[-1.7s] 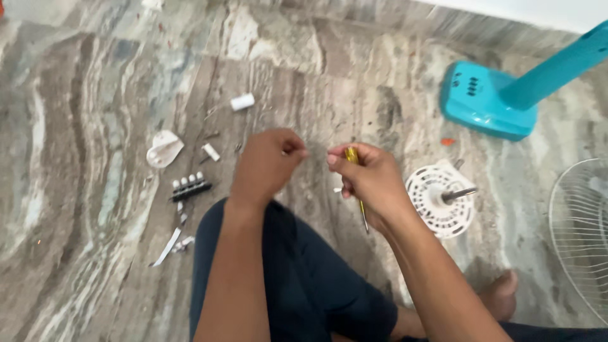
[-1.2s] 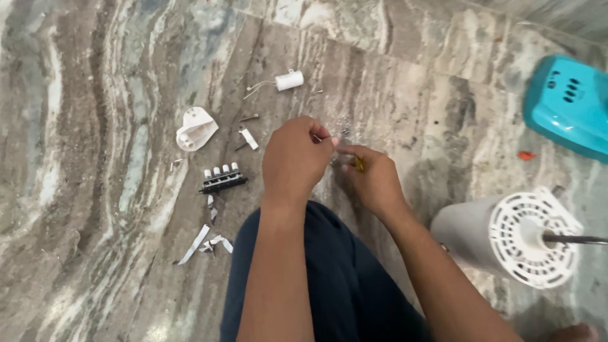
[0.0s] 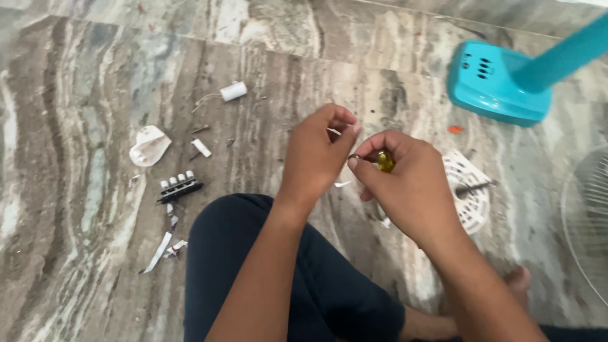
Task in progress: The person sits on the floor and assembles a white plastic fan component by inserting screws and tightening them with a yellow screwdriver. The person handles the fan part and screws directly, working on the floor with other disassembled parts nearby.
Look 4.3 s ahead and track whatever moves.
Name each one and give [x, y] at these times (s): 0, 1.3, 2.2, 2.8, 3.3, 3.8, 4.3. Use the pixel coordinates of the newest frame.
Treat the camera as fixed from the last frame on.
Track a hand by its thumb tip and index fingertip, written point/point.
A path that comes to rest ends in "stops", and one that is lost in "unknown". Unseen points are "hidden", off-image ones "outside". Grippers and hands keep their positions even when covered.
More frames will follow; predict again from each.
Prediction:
yellow screwdriver: [384, 165] [497, 201] [499, 204] [491, 210] [498, 222] [509, 219] [521, 216]
white fan motor housing: [463, 194] [442, 197] [442, 195] [447, 194] stops
left hand: [355, 129]/[351, 123] [430, 237]/[418, 157] [447, 238]/[429, 187] [466, 188]/[465, 183] [461, 184]/[458, 182] stops
right hand: [356, 163]/[360, 163] [472, 197]/[477, 192] [474, 206]/[471, 198] [465, 208]/[463, 201] [468, 214]/[465, 204] [468, 218]/[459, 207] [538, 183]/[527, 166]

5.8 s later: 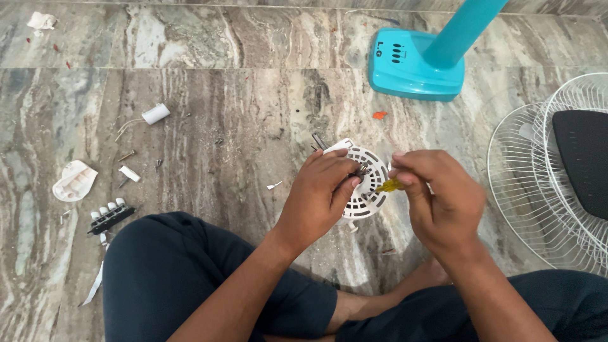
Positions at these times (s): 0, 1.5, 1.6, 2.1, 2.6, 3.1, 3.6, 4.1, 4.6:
right hand: [397, 168]/[399, 157] [403, 177]/[407, 156] [400, 175]/[411, 159] [399, 176]/[403, 161] [398, 172]/[385, 157] [411, 174]/[404, 158] [413, 176]/[418, 156] [407, 179]/[401, 156] [399, 178]/[400, 154]

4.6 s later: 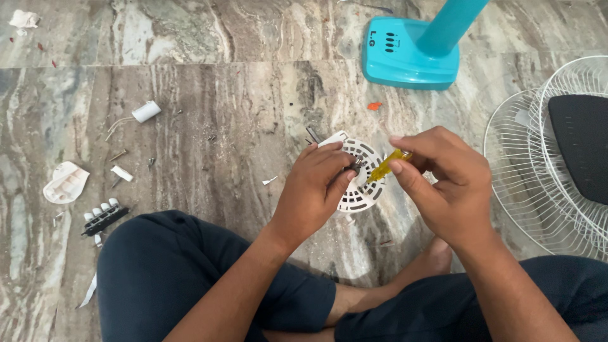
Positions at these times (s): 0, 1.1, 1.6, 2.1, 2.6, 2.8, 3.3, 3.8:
right hand: [393, 167]/[393, 143] [391, 169]/[379, 140] [376, 171]/[377, 143] [382, 172]/[381, 152] [388, 185]/[369, 147] [381, 176]/[371, 147] [377, 179]/[373, 139] [382, 178]/[381, 148]

